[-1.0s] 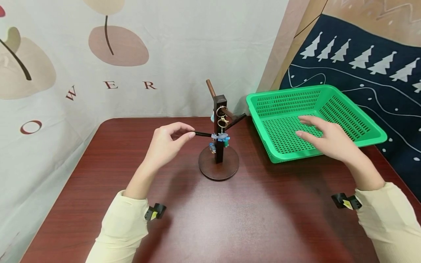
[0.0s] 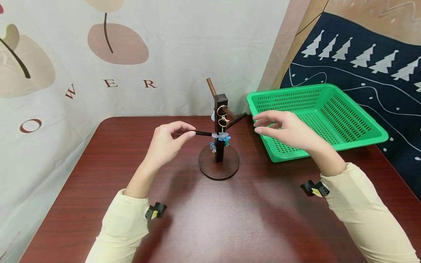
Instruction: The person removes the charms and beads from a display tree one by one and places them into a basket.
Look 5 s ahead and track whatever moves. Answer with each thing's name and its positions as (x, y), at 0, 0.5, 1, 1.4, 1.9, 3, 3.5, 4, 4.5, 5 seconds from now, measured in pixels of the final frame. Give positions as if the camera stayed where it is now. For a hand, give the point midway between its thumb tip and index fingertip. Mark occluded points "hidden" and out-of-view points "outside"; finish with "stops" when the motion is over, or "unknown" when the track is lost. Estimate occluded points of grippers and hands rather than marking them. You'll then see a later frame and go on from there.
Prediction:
blue-gray charm with gold keyring: (222, 124) (222, 124) (223, 125) (223, 125) (225, 124) (244, 127) (251, 126) (267, 111) (283, 99) (298, 98)
right hand: (249, 125) (234, 128) (223, 127) (223, 125) (227, 123) (247, 123) (255, 119) (268, 104) (284, 91) (300, 91)

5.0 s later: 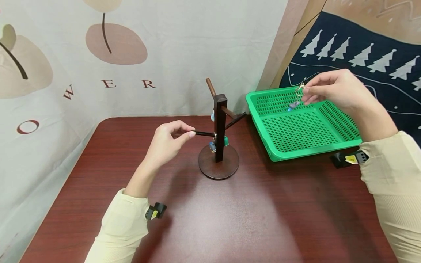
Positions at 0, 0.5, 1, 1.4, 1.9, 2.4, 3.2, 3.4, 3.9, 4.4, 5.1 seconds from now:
blue-gray charm with gold keyring: (297, 98) (306, 102) (303, 110) (302, 112) hidden hidden (276, 146) (276, 146) (276, 146) (276, 146) hidden
right hand: (299, 90) (306, 96) (305, 103) (303, 105) (302, 98) (296, 96) (278, 101) (272, 105) (257, 115) (242, 126) (231, 136)

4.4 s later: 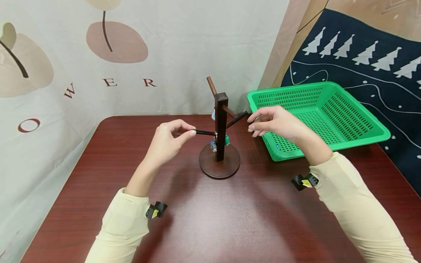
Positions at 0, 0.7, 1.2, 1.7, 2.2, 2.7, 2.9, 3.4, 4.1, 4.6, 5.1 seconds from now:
green charm keychain: (228, 140) (228, 140) (228, 140) (227, 139) (227, 139) (227, 138) (228, 139) (228, 140) (230, 138) (232, 135) (235, 134)
right hand: (243, 125) (232, 135) (227, 141) (223, 142) (221, 141) (222, 142) (222, 142) (222, 142) (224, 142) (227, 139) (230, 137)

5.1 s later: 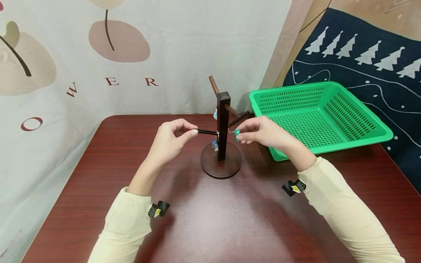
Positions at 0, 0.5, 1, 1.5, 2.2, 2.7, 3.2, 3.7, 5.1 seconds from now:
green charm keychain: (237, 134) (239, 131) (242, 129) (244, 127) (249, 123) (252, 120) (256, 116) (260, 113) (280, 103)
right hand: (232, 136) (234, 134) (237, 131) (240, 129) (244, 125) (247, 122) (251, 117) (255, 114) (274, 105)

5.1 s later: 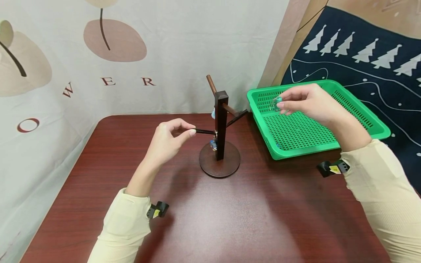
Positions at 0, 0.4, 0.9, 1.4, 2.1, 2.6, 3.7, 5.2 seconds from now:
green charm keychain: (278, 102) (286, 100) (295, 99) (303, 102) (305, 112) (285, 133) stops
right hand: (272, 103) (280, 102) (291, 100) (299, 101) (300, 110) (298, 112) (274, 109) (243, 112)

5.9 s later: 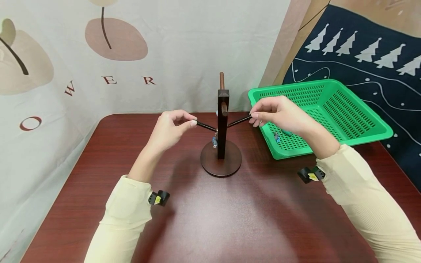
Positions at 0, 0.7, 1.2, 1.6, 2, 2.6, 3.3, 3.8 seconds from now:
left hand: (190, 122) (192, 113) (194, 110) (196, 108) (198, 107) (198, 109) (181, 108) (182, 102)
right hand: (246, 117) (243, 124) (238, 131) (233, 135) (230, 137) stops

